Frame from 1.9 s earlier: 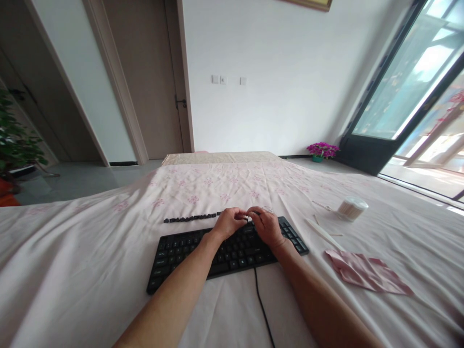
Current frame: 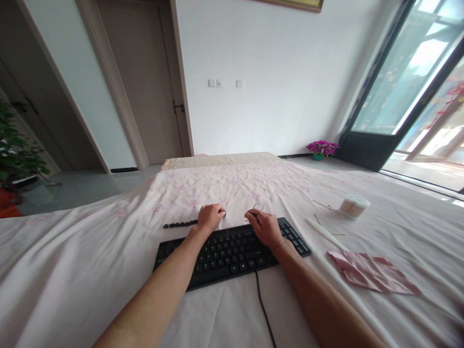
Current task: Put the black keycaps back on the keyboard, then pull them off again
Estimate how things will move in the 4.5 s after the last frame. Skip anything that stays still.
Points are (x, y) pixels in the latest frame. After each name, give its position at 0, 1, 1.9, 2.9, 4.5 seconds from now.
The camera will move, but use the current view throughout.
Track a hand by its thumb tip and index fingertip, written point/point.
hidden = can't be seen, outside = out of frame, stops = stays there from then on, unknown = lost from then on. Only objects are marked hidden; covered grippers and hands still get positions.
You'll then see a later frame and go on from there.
wire keycap puller: (251, 213) (250, 213) (252, 212) (272, 205) (275, 203)
left hand: (224, 213)/(226, 213) (220, 217)/(224, 216) (205, 200)/(207, 206) (171, 241)/(177, 238) (154, 245)/(164, 239)
right hand: (247, 215)/(246, 217) (246, 215)/(246, 217) (247, 215)/(246, 217) (272, 200)/(264, 205) (273, 200)/(264, 203)

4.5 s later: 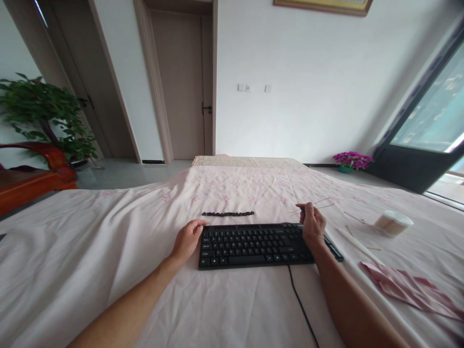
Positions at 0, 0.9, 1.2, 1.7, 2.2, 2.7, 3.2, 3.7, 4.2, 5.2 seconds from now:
wire keycap puller: (310, 208) (212, 213) (207, 216) (211, 216) (202, 224) (212, 219) (218, 213) stops
left hand: (201, 228)/(207, 224) (200, 226)/(206, 223) (201, 226)/(207, 223) (200, 230)/(206, 228) (201, 233)/(208, 230) (208, 237)/(212, 232) (205, 231)/(208, 227) (202, 232)/(207, 230) (201, 234)/(207, 232) (199, 226)/(200, 224)
right hand: (310, 204)/(298, 207) (206, 216)/(205, 222) (202, 221)/(201, 225) (205, 220)/(205, 225) (196, 229)/(198, 231) (209, 219)/(207, 225) (219, 211)/(213, 217) stops

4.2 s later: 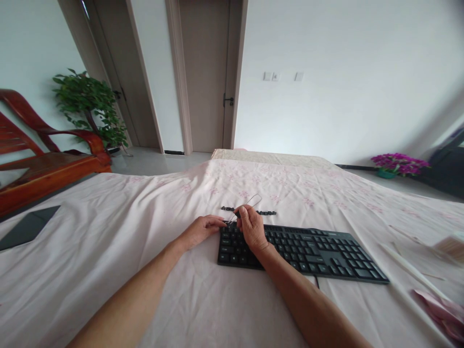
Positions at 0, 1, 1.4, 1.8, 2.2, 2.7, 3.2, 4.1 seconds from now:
wire keycap puller: (242, 209) (241, 210) (239, 212) (237, 217) (233, 237) (230, 242) (228, 244) (225, 241)
left hand: (222, 229)/(227, 227) (220, 220)/(220, 219) unknown
right hand: (242, 207)/(236, 214) (241, 207)/(235, 214) (242, 209)/(235, 214) (245, 212)/(236, 214) (226, 238)/(221, 233) (221, 244)/(219, 238) stops

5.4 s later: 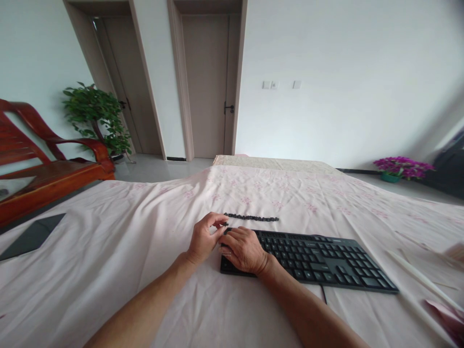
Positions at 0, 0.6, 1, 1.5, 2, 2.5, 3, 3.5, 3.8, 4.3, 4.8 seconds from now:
wire keycap puller: (226, 246) (226, 246) (225, 247) (225, 248) (225, 249) (236, 228) (251, 218) (241, 224) (236, 226) (241, 227) (240, 226)
black keycap: (225, 223) (221, 218) (218, 209) (226, 206) stops
left hand: (224, 226)/(227, 218) (219, 221)/(221, 212) (217, 209)/(217, 206) (225, 206)/(227, 206) (227, 207)/(227, 208) (216, 200)/(219, 200) (227, 219)/(230, 218) (233, 232)/(237, 229) (235, 240)/(238, 236) (238, 239)/(240, 236) (236, 236)/(237, 230)
right hand: (220, 250)/(222, 246) (220, 250)/(222, 246) (220, 250)/(222, 246) (220, 250)/(222, 247) (220, 250)/(223, 247) (238, 226)/(233, 227) (251, 216)/(245, 221) (237, 227)/(235, 230) (232, 228)/(230, 232) (239, 226)/(235, 230) (238, 227)/(234, 229)

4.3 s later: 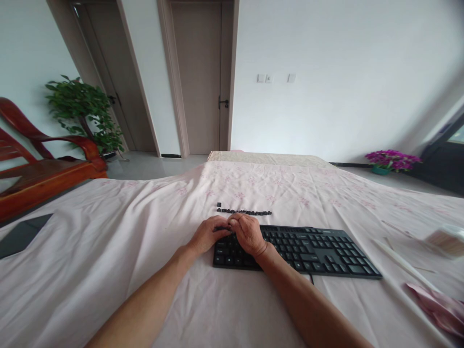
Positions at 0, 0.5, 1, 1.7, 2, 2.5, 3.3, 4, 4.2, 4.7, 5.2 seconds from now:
wire keycap puller: (233, 221) (232, 220) (232, 220) (239, 213) (238, 213) (239, 215) (237, 216) (236, 216) (241, 212) (245, 209) (234, 221)
black keycap: hidden hidden (225, 225) (217, 213) (217, 208) (224, 197) (225, 203) stops
left hand: (230, 233)/(232, 230) (228, 230)/(229, 225) (228, 230)/(228, 224) (218, 215)/(219, 211) (217, 209)/(217, 206) (223, 198)/(224, 198) (224, 203)/(226, 203) (224, 202)/(225, 202) (224, 202)/(226, 200) (226, 209)/(230, 207) (231, 228)/(234, 228)
right hand: (230, 221)/(227, 225) (230, 221)/(225, 223) (232, 219)/(227, 221) (240, 212)/(234, 213) (240, 212)/(234, 214) (239, 213)/(234, 216) (239, 213)/(233, 217) (238, 213)/(233, 217) (242, 211)/(235, 214) (244, 208)/(239, 214) (229, 226)/(227, 227)

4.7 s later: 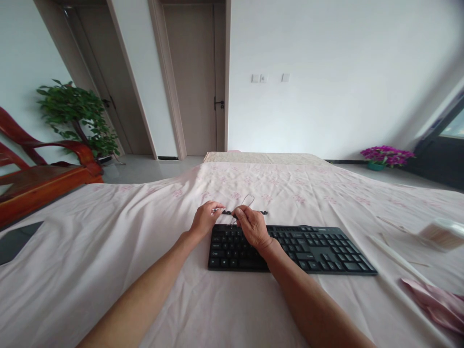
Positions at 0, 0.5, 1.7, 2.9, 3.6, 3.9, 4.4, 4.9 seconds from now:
wire keycap puller: (239, 210) (228, 222) (241, 210) (247, 208) stops
left hand: (221, 210)/(226, 208) (226, 230)/(229, 229) (226, 232)/(230, 232) (222, 231)/(224, 229) (221, 231)/(225, 230) (221, 233)/(227, 233) (225, 230)/(226, 232) (227, 233)/(225, 232)
right hand: (238, 209)/(233, 215) (223, 228)/(222, 229) (246, 206)/(238, 211) stops

